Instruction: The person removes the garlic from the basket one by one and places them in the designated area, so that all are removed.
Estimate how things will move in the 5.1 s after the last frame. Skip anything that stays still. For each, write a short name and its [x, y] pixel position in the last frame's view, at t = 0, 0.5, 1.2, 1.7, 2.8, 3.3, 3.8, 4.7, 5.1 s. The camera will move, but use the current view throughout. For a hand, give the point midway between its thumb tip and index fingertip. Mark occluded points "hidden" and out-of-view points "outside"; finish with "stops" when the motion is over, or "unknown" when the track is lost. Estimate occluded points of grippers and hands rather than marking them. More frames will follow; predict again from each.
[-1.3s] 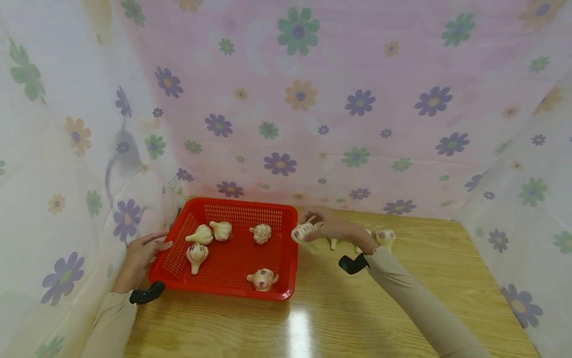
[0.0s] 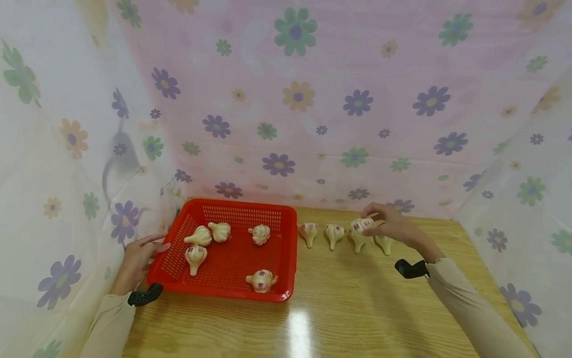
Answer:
white garlic bulb with purple marks: [363, 227] [378, 227] [399, 225] [404, 229] [402, 237] stops
right hand: [368, 227] [384, 227] [403, 225] [410, 228] [407, 235] [408, 237] [410, 237] [406, 227] [384, 221]

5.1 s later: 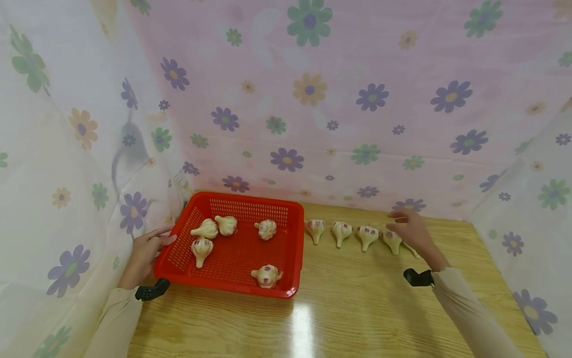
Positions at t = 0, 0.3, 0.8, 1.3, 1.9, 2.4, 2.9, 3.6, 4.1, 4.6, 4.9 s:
right hand: [394, 221] [375, 220] [351, 223] [334, 231] [314, 237] [289, 242] [273, 248] [265, 272] [263, 277] [272, 281] [269, 280]

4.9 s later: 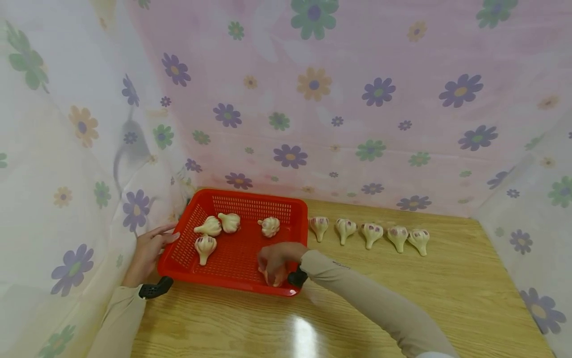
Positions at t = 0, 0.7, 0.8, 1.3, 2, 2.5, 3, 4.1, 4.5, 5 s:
white garlic bulb with purple marks: [273, 273] [275, 258] [276, 257] [280, 253] [293, 243] [299, 244] [301, 249] [313, 253] [321, 254] [330, 259]
right hand: [273, 279] [275, 263] [276, 262] [280, 258] [295, 249] [303, 250] [304, 254] [318, 258] [326, 260] [337, 264]

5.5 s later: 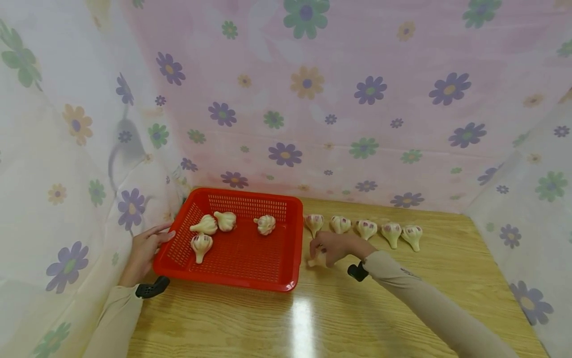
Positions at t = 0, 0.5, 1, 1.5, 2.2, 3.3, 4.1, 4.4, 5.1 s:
right hand: [329, 260] [322, 263] [323, 256] [324, 251] [320, 243] [288, 218] [273, 220] [268, 224] [269, 225]

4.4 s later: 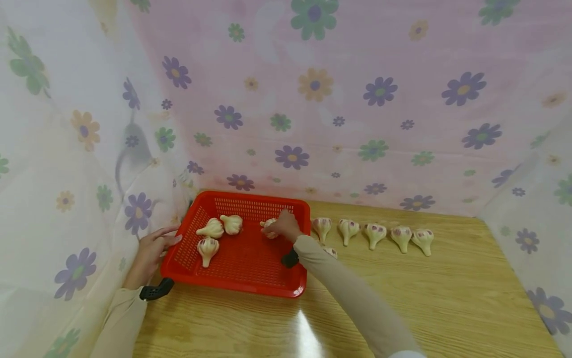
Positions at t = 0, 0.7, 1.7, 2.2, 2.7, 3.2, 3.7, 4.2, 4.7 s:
white garlic bulb with purple marks: [271, 228] [271, 229] [280, 218] [290, 217] [301, 218] [310, 218] [317, 219] [324, 222] [329, 223]
right hand: [275, 227] [275, 229] [281, 217] [294, 215] [306, 214] [316, 214] [323, 215] [330, 216] [336, 218]

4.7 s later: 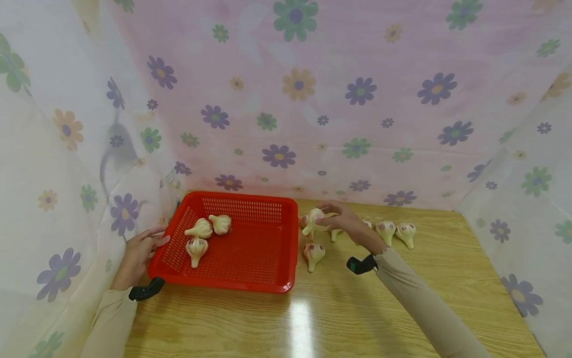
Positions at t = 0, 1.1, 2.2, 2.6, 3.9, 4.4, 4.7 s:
white garlic bulb with purple marks: [316, 219] [336, 225] [351, 236] [348, 244] [340, 253] stops
right hand: [323, 214] [340, 220] [356, 229] [353, 237] [342, 248] [346, 241] [342, 231]

